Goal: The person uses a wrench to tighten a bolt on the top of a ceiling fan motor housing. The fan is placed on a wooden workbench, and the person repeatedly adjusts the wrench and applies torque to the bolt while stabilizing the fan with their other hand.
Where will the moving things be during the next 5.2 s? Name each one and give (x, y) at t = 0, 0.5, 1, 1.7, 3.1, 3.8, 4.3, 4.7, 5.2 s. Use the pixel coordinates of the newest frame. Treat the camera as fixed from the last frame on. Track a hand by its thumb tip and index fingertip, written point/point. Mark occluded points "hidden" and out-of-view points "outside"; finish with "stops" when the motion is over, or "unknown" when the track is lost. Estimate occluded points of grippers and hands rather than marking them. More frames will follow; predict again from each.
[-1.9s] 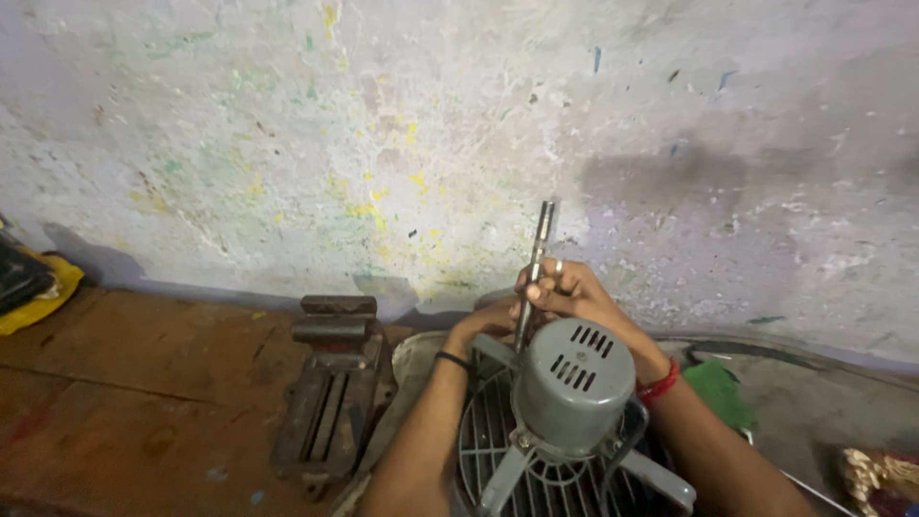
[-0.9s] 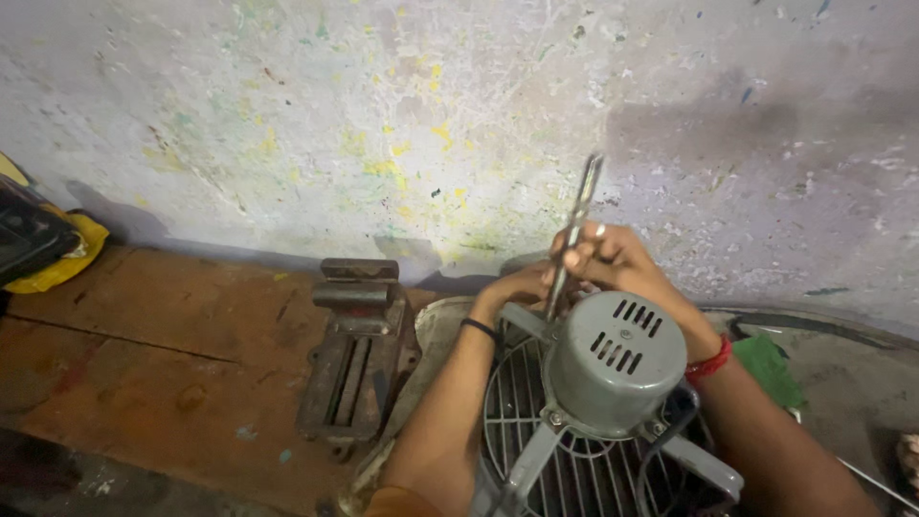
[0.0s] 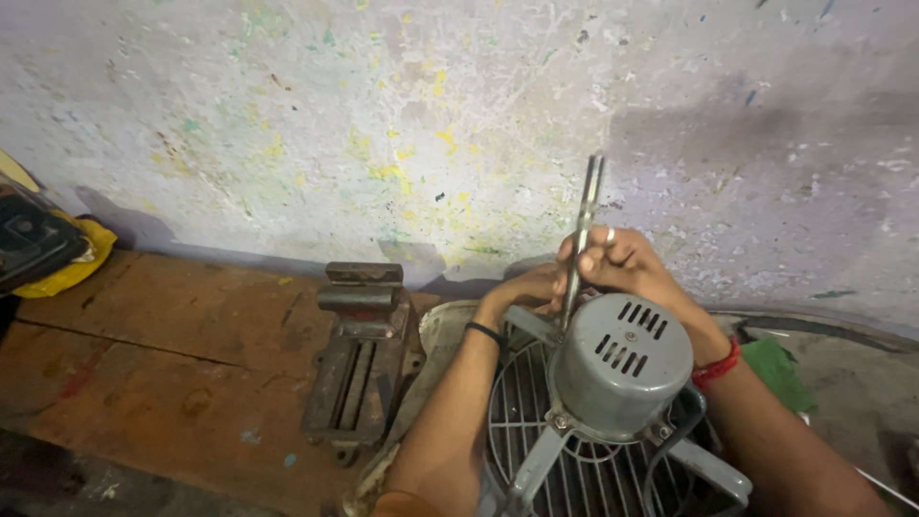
tubular steel socket wrench: (582, 241) (584, 242) (576, 244) (579, 244) (592, 235) (590, 233) (582, 248) (566, 252) (585, 245)
left hand: (574, 289)/(570, 294) (577, 278)/(574, 291) (554, 283)/(572, 270) (567, 288)/(573, 284) (573, 289)/(582, 288) (574, 284)/(582, 291) (567, 290)/(571, 287) (569, 285)/(576, 287) (560, 297)/(581, 293)

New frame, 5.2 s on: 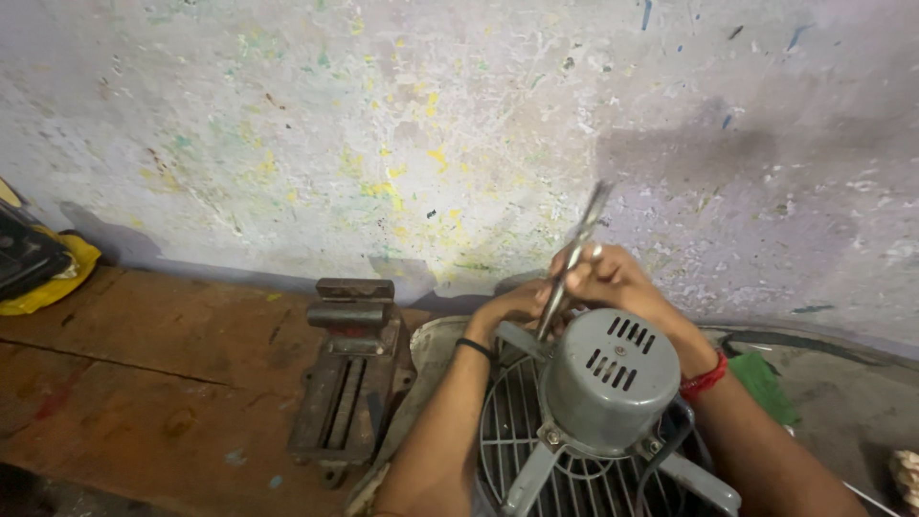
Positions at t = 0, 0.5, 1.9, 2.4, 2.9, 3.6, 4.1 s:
tubular steel socket wrench: (572, 261) (570, 260) (566, 266) (568, 258) (564, 266) (511, 265) (536, 291)
left hand: (550, 312)/(571, 308) (560, 311)/(568, 307) (563, 306)/(568, 304) (556, 308)/(562, 306) (546, 244)/(559, 247) (503, 256)/(516, 244) (542, 298)/(552, 282)
right hand: (558, 287)/(547, 285) (557, 281)/(546, 281) (559, 286)/(547, 282) (564, 286)/(536, 270) (562, 285)/(540, 273) (583, 249)/(570, 269) (576, 251)/(568, 272)

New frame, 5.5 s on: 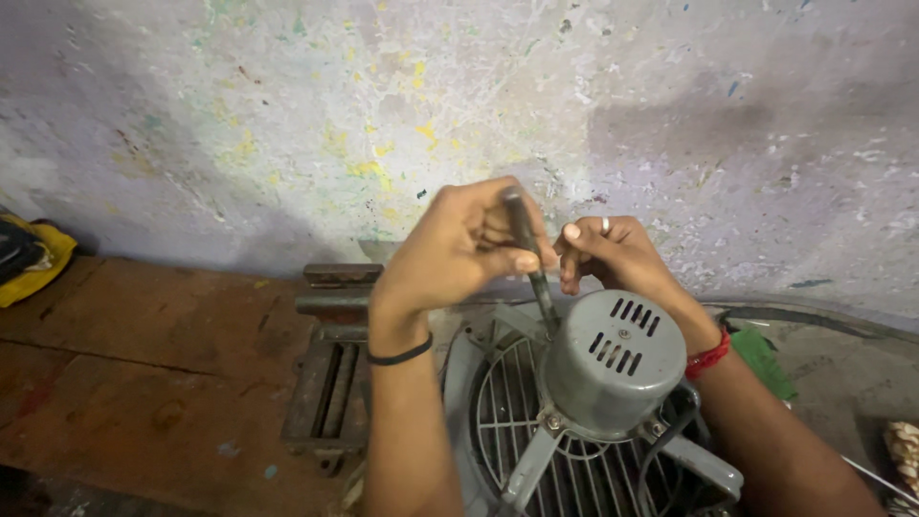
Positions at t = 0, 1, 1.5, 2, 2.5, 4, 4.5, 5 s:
tubular steel socket wrench: (533, 264) (549, 259) (781, 382) hidden hidden hidden hidden outside
silver double-ended ring spanner: (862, 470) (862, 470) (862, 470) (862, 470) (832, 437) (847, 242) (881, 180) (749, 210)
left hand: (530, 257)/(538, 237) (549, 248)/(550, 218) (746, 402)/(768, 323) (645, 280)/(650, 292) (624, 288)/(645, 297) (615, 317)/(629, 319) (646, 259)/(660, 259) (640, 302)/(649, 309)
right hand: (572, 230)/(564, 253) (614, 217)/(584, 242) (757, 382)/(744, 342) (881, 460)/(896, 449) (774, 412)/(769, 392) (681, 304)/(659, 288) (760, 162)/(733, 170) (699, 167)/(696, 165)

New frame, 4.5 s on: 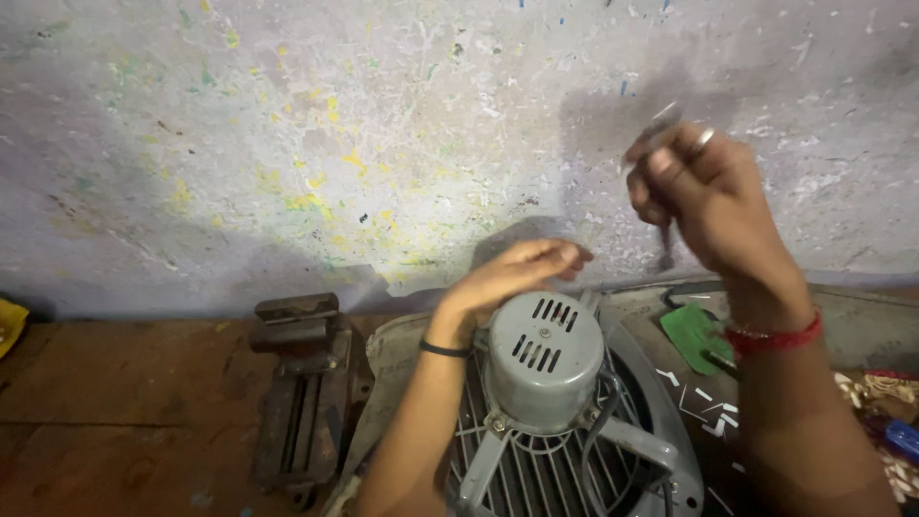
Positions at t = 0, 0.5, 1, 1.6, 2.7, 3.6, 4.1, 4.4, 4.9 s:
silver double-ended ring spanner: (663, 190) (608, 214) (633, 231) (645, 220) (642, 248) (697, 269) (749, 328) (761, 284) (674, 228)
left hand: (573, 256)/(592, 252) (576, 298)/(588, 302) (577, 293)/(596, 286) (574, 292)/(591, 281) (563, 315)/(579, 311) (565, 311)/(568, 314) (570, 304)/(590, 292) (570, 310)/(598, 296) (580, 280)/(600, 262)
right hand: (649, 156)/(628, 165) (607, 163)/(607, 160) (627, 193)/(641, 157) (632, 179)/(653, 150) (642, 266)/(640, 198) (601, 321)/(586, 316) (617, 322)/(599, 318) (619, 311)/(600, 302) (646, 161)/(613, 163)

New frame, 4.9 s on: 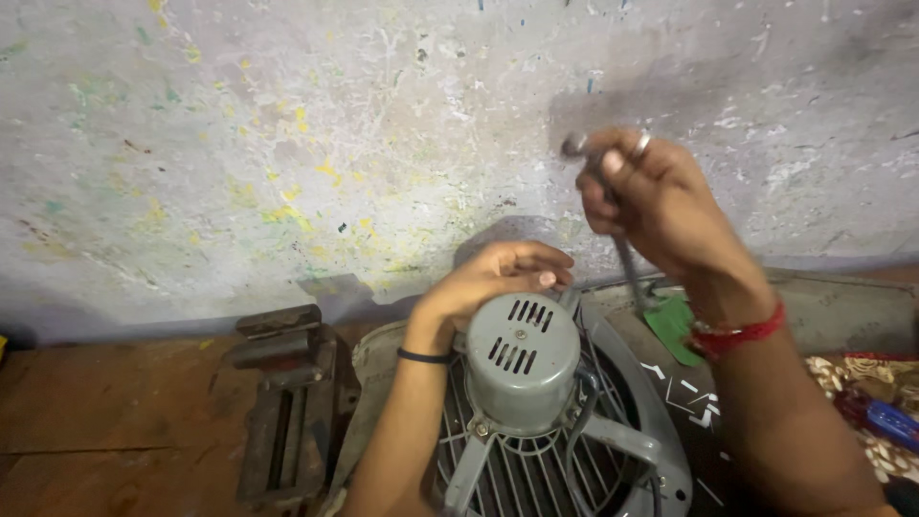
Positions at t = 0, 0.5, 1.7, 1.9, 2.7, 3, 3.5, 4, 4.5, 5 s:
silver double-ended ring spanner: (615, 227) (599, 227) (595, 235) (589, 236) (594, 235) (647, 267) (614, 245) (624, 248) (607, 253) (646, 283)
left hand: (551, 281)/(571, 262) (549, 292)/(564, 297) (549, 295)/(565, 296) (553, 304)/(566, 304) (546, 305)/(556, 307) (545, 307)/(558, 306) (541, 300)/(560, 276) (531, 277)/(559, 267) (534, 274)/(558, 280) (534, 301)/(570, 289)
right hand: (604, 161)/(573, 164) (630, 174)/(622, 157) (601, 187)/(602, 171) (598, 192)/(604, 168) (567, 300)/(551, 287) (569, 317)/(556, 307) (569, 316)/(552, 308) (573, 312)/(551, 299) (568, 321)/(564, 298) (573, 323)/(565, 303)

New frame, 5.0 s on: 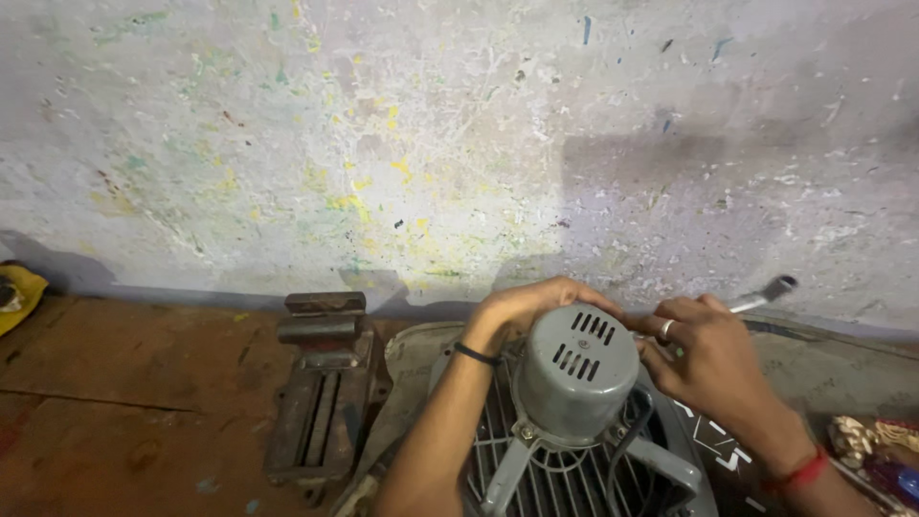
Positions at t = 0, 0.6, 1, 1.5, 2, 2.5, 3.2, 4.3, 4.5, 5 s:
silver double-ended ring spanner: (711, 313) (721, 309) (737, 319) (698, 286) (687, 284) (689, 290) (704, 300) (703, 294) (651, 276) (558, 212)
left hand: (592, 317)/(621, 312) (587, 289)/(618, 295) (594, 294)/(624, 308) (599, 299)/(624, 314) (593, 293)/(616, 305) (591, 293)/(611, 307) (591, 309)/(605, 313) (512, 321)/(543, 297) (504, 299)/(535, 280) (536, 303)/(564, 268)
right hand: (633, 342)/(626, 322) (634, 344)/(634, 324) (638, 350)/(633, 335) (629, 343)/(619, 328) (634, 338)/(621, 323) (630, 339)/(619, 321) (627, 338)/(621, 323) (656, 296)/(641, 297) (600, 295)/(592, 294) (577, 199)/(573, 192)

